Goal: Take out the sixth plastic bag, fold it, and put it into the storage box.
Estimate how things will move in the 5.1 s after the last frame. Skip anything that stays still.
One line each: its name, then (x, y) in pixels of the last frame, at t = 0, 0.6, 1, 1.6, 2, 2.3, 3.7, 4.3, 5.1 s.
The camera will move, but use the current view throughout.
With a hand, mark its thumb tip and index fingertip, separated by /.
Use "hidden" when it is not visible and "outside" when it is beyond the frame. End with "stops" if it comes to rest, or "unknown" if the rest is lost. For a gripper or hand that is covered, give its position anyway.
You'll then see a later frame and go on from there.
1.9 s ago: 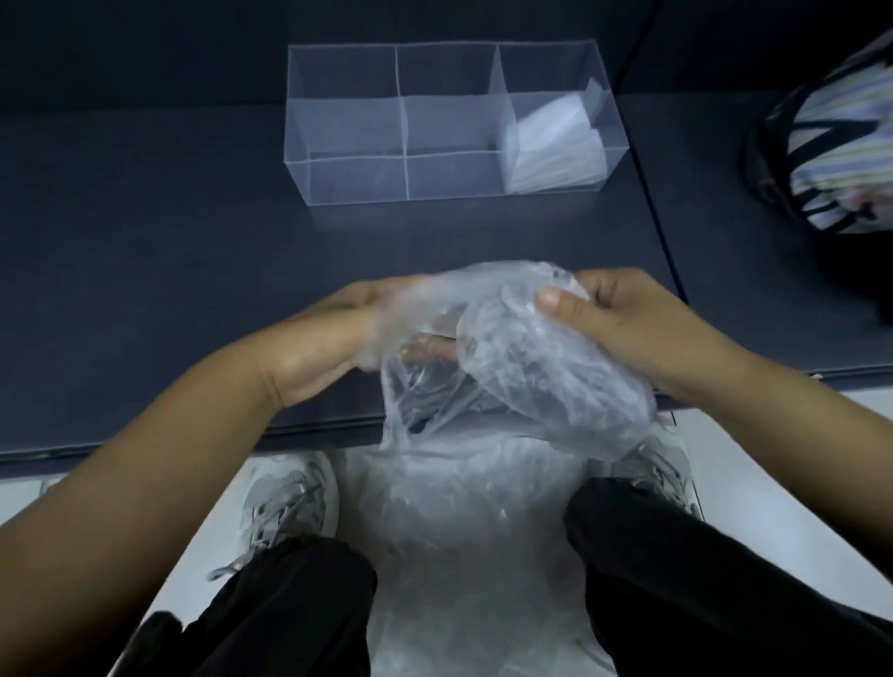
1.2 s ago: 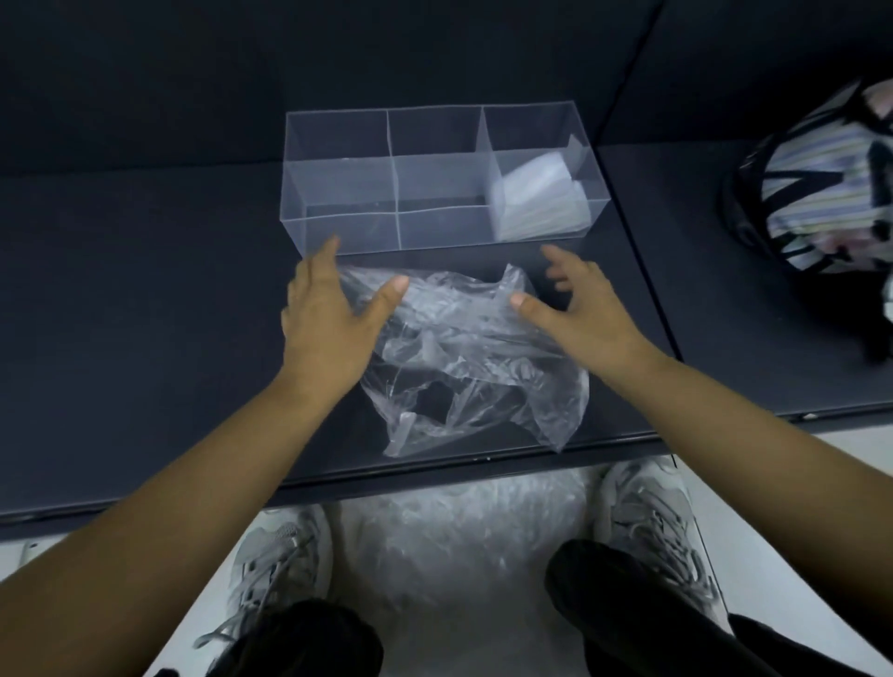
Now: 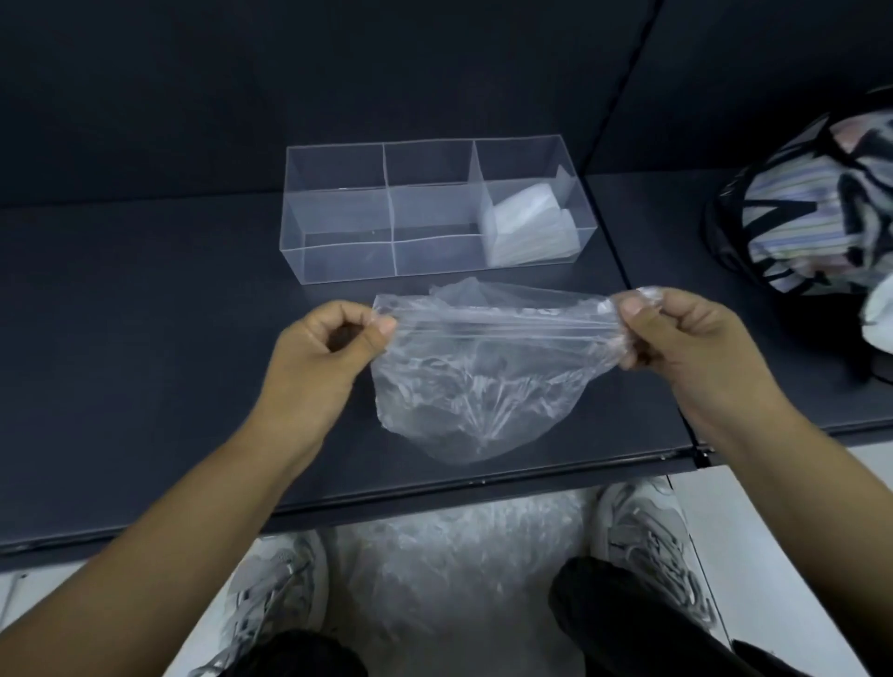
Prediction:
translucent plastic bag: (486, 363) (461, 394) (397, 422) (414, 366) (412, 397) (391, 400) (448, 365) (427, 402) (435, 389)
left hand: (394, 321)/(389, 331) (368, 322)/(325, 298) (432, 278)/(434, 290) (307, 307)/(312, 315) (314, 335)/(316, 341) (290, 318)/(297, 331) (328, 412)/(327, 399) (351, 457)/(298, 498) (329, 293)/(321, 302)
right hand: (621, 301)/(602, 305) (600, 255)/(603, 276) (505, 290)/(496, 287) (609, 303)/(618, 306) (559, 305)/(563, 312) (613, 278)/(627, 269) (627, 371)/(624, 368) (657, 390)/(663, 380) (600, 271)/(603, 282)

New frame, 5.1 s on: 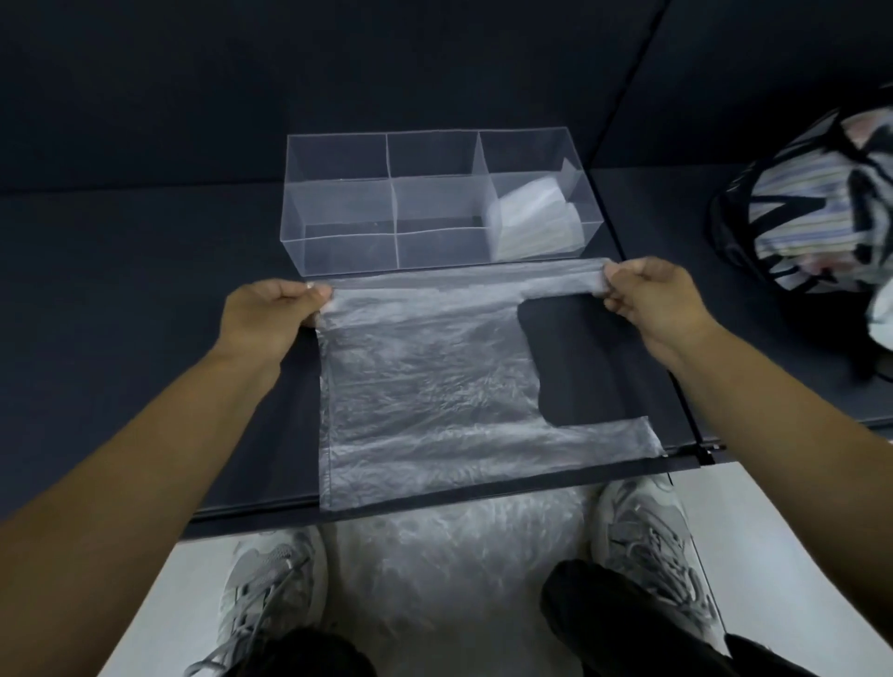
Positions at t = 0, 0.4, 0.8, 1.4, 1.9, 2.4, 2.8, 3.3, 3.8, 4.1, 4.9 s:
translucent plastic bag: (440, 384) (440, 394) (429, 372) (429, 372) (429, 372) (415, 391) (407, 387) (405, 357) (406, 358) (406, 358) (418, 353)
left hand: (330, 285)/(322, 295) (323, 299)/(300, 284) (404, 356)/(370, 299) (404, 384)/(375, 336) (408, 471)/(379, 393) (381, 494)/(384, 487) (277, 415)/(299, 400) (301, 326)/(291, 335) (392, 399)/(378, 337) (393, 410)/(370, 342) (417, 410)/(393, 346)
right hand: (605, 266)/(608, 277) (628, 268)/(632, 254) (426, 345)/(435, 290) (422, 397)/(430, 341) (616, 369)/(648, 328) (439, 494)/(438, 467) (608, 391)/(605, 403) (552, 301)/(565, 312) (477, 303)/(469, 270) (419, 356)/(427, 298) (499, 377)/(501, 384)

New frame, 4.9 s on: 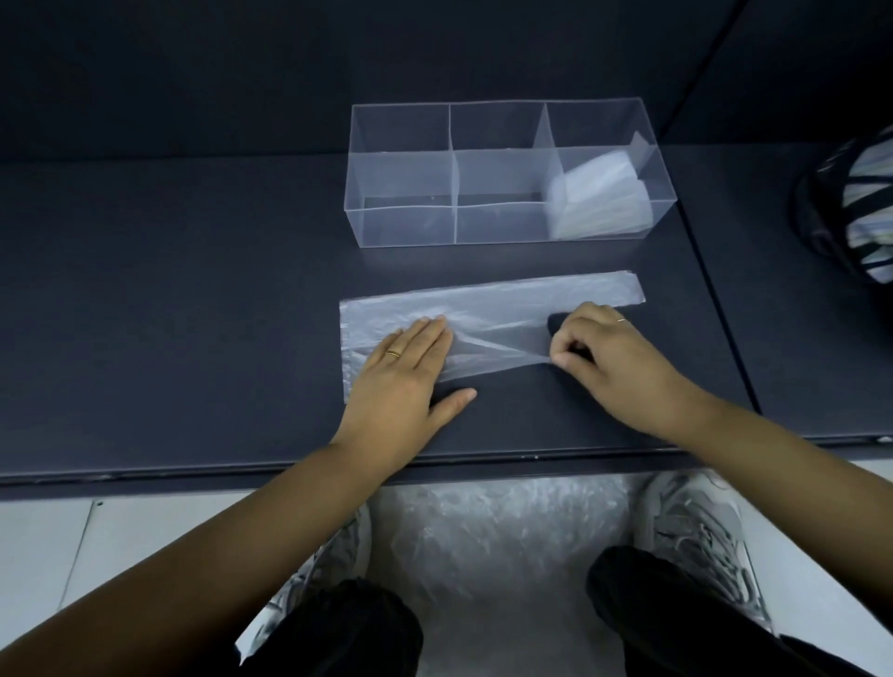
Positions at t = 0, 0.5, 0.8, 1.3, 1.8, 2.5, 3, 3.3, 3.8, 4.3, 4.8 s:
translucent plastic bag: (474, 328) (482, 338) (479, 335) (489, 332) (504, 331) (526, 343) (480, 357) (474, 348) (475, 375) (478, 360) (476, 360)
left hand: (470, 385)/(449, 320) (445, 383)/(458, 362) (365, 349)/(371, 352) (468, 393)/(440, 324) (473, 403)/(444, 340) (453, 383)/(442, 321) (582, 376)/(602, 354) (487, 308)/(517, 304) (385, 294)/(391, 282) (503, 386)/(528, 366) (449, 348)/(465, 351)
right hand: (555, 358)/(557, 364) (525, 360)/(516, 348) (548, 317)/(556, 329) (555, 317)/(552, 318) (535, 359)/(545, 293) (662, 345)/(671, 338) (653, 308)/(618, 298) (526, 405)/(504, 366) (533, 395)/(532, 379) (553, 349)/(543, 319) (500, 367)/(510, 355)

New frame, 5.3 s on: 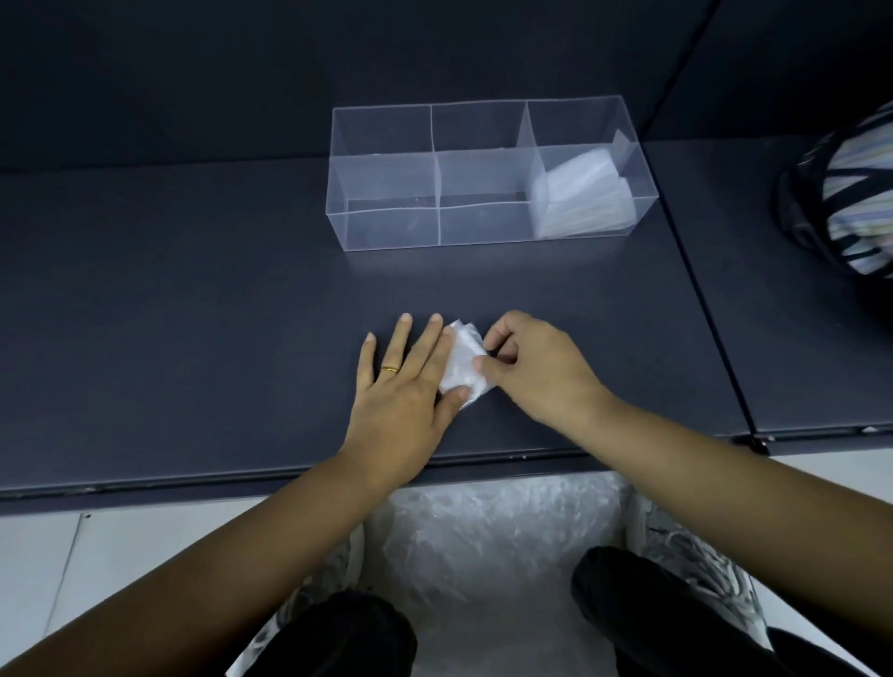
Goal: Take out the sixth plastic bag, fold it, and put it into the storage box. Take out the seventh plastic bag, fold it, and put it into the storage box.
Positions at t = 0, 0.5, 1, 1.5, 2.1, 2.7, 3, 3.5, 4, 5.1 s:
translucent plastic bag: (465, 363) (465, 359) (463, 365) (487, 166) (495, 214) stops
translucent plastic bag: hidden hidden hidden hidden hidden hidden hidden (535, 454) (478, 370) (507, 388)
left hand: (463, 382)/(444, 320) (476, 388)/(439, 315) (477, 360)/(419, 288) (410, 228)/(402, 183) (458, 362)/(437, 296) (455, 410)/(436, 344) (452, 409)/(436, 345) (477, 367)/(497, 335) (369, 304)/(368, 309) (510, 266)/(508, 276)
right hand: (475, 362)/(485, 351) (487, 340)/(493, 342) (470, 356)/(471, 311) (503, 150)/(527, 149) (520, 182)/(536, 176) (514, 532)/(520, 526) (523, 649)/(505, 552) (571, 313)/(582, 354) (596, 280)/(607, 296) (608, 316)/(613, 291)

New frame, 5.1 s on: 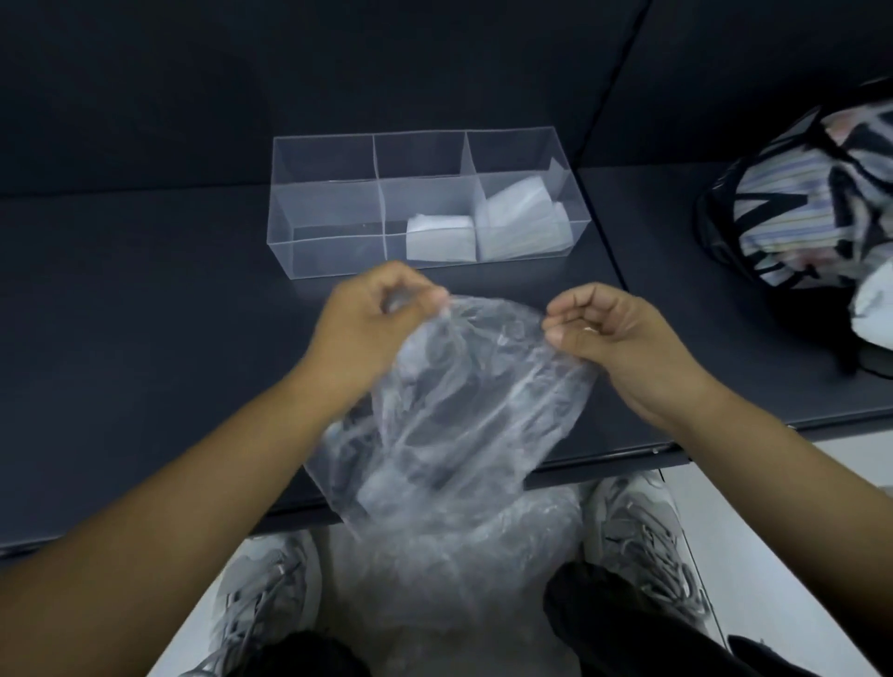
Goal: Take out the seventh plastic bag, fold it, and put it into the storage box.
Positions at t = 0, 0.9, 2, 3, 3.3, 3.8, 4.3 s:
translucent plastic bag: (453, 412) (393, 429) (433, 406) (361, 396) (355, 392) (353, 399) (392, 374)
left hand: (450, 292)/(448, 303) (285, 290)/(298, 311) (412, 254)/(408, 277) (259, 292)/(267, 312) (253, 291)/(258, 312) (253, 301)/(259, 324) (251, 317)/(285, 342)
right hand: (546, 336)/(549, 313) (535, 298)/(545, 304) (477, 285)/(480, 292) (548, 291)/(558, 307) (553, 310)/(558, 312) (570, 310)/(576, 301) (551, 331)/(534, 323)

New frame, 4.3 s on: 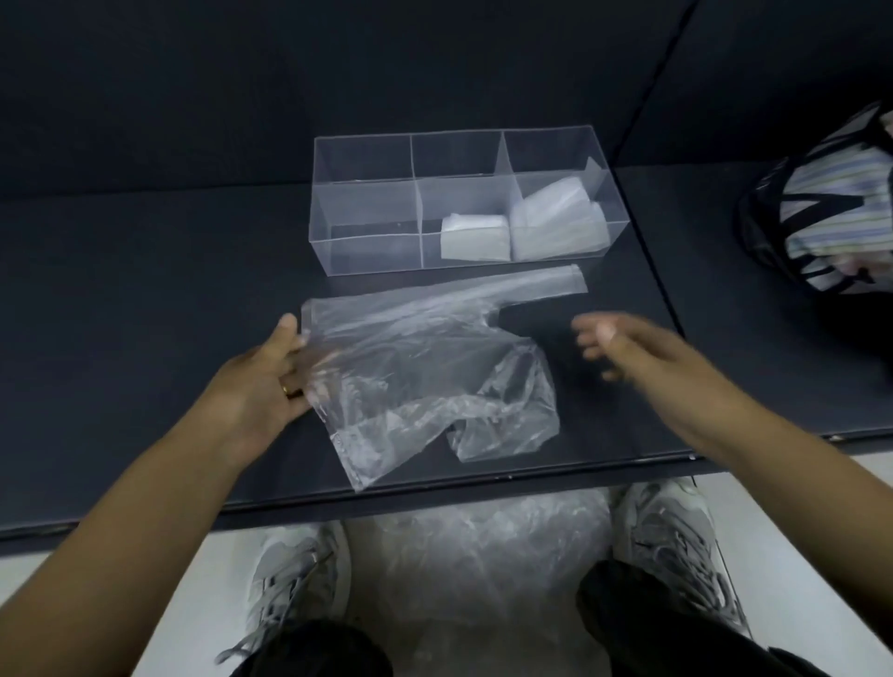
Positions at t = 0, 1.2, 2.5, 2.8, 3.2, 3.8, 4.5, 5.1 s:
translucent plastic bag: (426, 370) (433, 370) (426, 394) (422, 393) (418, 365) (435, 356) (431, 363) (430, 362)
left hand: (295, 311)/(325, 336) (341, 434)/(330, 452) (360, 520)/(385, 489) (339, 474)/(358, 474) (312, 335)/(312, 346) (404, 374)/(391, 328) (375, 394)/(346, 336) (435, 430)/(413, 358)
right hand: (592, 331)/(573, 323) (642, 410)/(635, 396) (450, 534)/(430, 463) (537, 457)/(537, 469) (591, 330)/(602, 353) (574, 311)/(598, 334) (490, 350)/(500, 296) (503, 392)/(507, 398)

